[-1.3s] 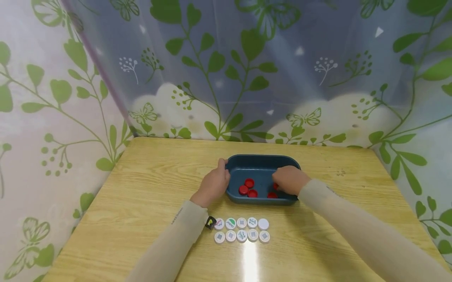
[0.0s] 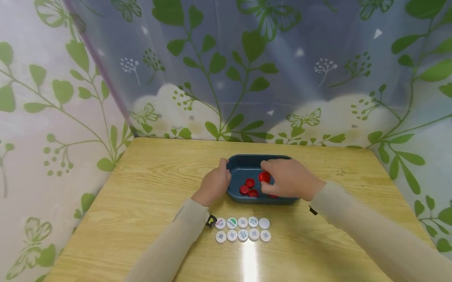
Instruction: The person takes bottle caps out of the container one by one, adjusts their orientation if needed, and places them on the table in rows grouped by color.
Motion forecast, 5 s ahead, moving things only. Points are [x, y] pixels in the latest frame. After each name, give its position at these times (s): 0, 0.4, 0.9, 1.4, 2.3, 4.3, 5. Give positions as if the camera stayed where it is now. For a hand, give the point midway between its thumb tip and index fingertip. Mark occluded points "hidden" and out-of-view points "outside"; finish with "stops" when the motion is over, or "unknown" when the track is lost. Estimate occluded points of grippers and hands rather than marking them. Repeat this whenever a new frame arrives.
red bottle cap: [265, 177] [227, 264] [219, 270] [217, 254] [218, 247] stops
right hand: [265, 182] [231, 257] [220, 268] [215, 265] [223, 255] unknown

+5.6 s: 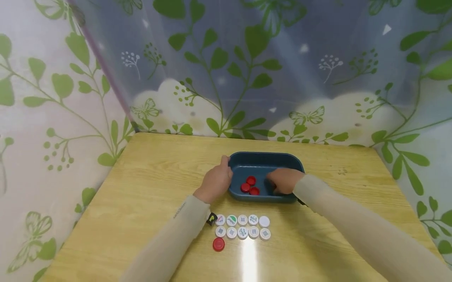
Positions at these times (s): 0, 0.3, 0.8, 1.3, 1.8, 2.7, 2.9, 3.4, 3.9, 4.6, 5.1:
red bottle cap: hidden [259, 169] [237, 261] [236, 257] [235, 256] [230, 245] stops
red bottle cap: [251, 181] [251, 181] [251, 181] [251, 181] [251, 181] [251, 181] [251, 181] [251, 181] hidden hidden [269, 174]
right hand: [271, 187] [254, 179] [233, 260] [236, 257] [237, 265] [231, 257] [231, 255] [241, 234] [254, 179] [253, 183] [266, 174]

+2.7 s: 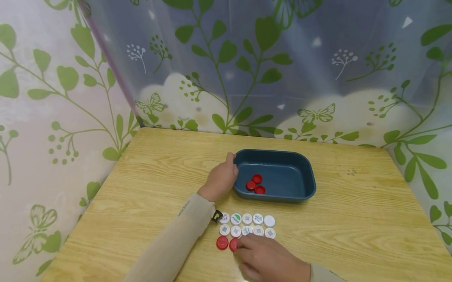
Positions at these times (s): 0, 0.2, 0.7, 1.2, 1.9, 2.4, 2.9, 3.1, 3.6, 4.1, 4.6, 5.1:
red bottle cap: [256, 179] [256, 179] [256, 179] hidden hidden [275, 173] [279, 173] [281, 172] [283, 174] [263, 204] [253, 254] [251, 249]
right hand: [235, 257] [235, 255] [246, 234] [260, 178] [259, 182] [272, 173] [277, 173] [280, 172] [282, 174] [263, 202] [252, 250] [253, 253]

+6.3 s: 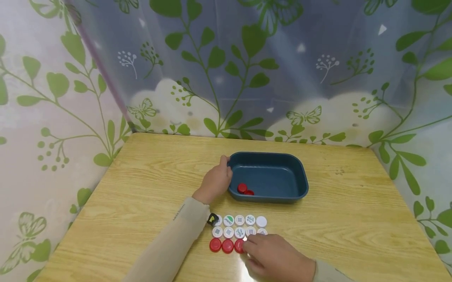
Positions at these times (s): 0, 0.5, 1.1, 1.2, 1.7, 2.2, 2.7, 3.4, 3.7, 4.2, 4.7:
red bottle cap: [242, 188] [242, 188] [242, 188] [242, 188] [242, 188] [244, 191] [245, 188] [244, 190] [245, 189] [248, 207] [256, 256]
right hand: [243, 253] [250, 203] [248, 188] [248, 188] [244, 187] [241, 188] [243, 187] [243, 190] [244, 188] [245, 205] [254, 252]

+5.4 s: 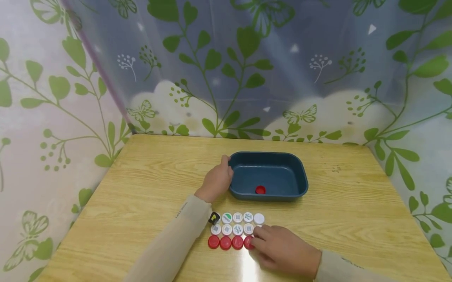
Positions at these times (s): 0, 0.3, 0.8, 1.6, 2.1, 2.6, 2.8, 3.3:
red bottle cap: [261, 190] [261, 190] [261, 190] [270, 176] [262, 232] [268, 252] [270, 250] [266, 245]
right hand: [252, 245] [253, 224] [258, 181] [261, 175] [257, 229] [261, 248] [264, 247] [265, 248]

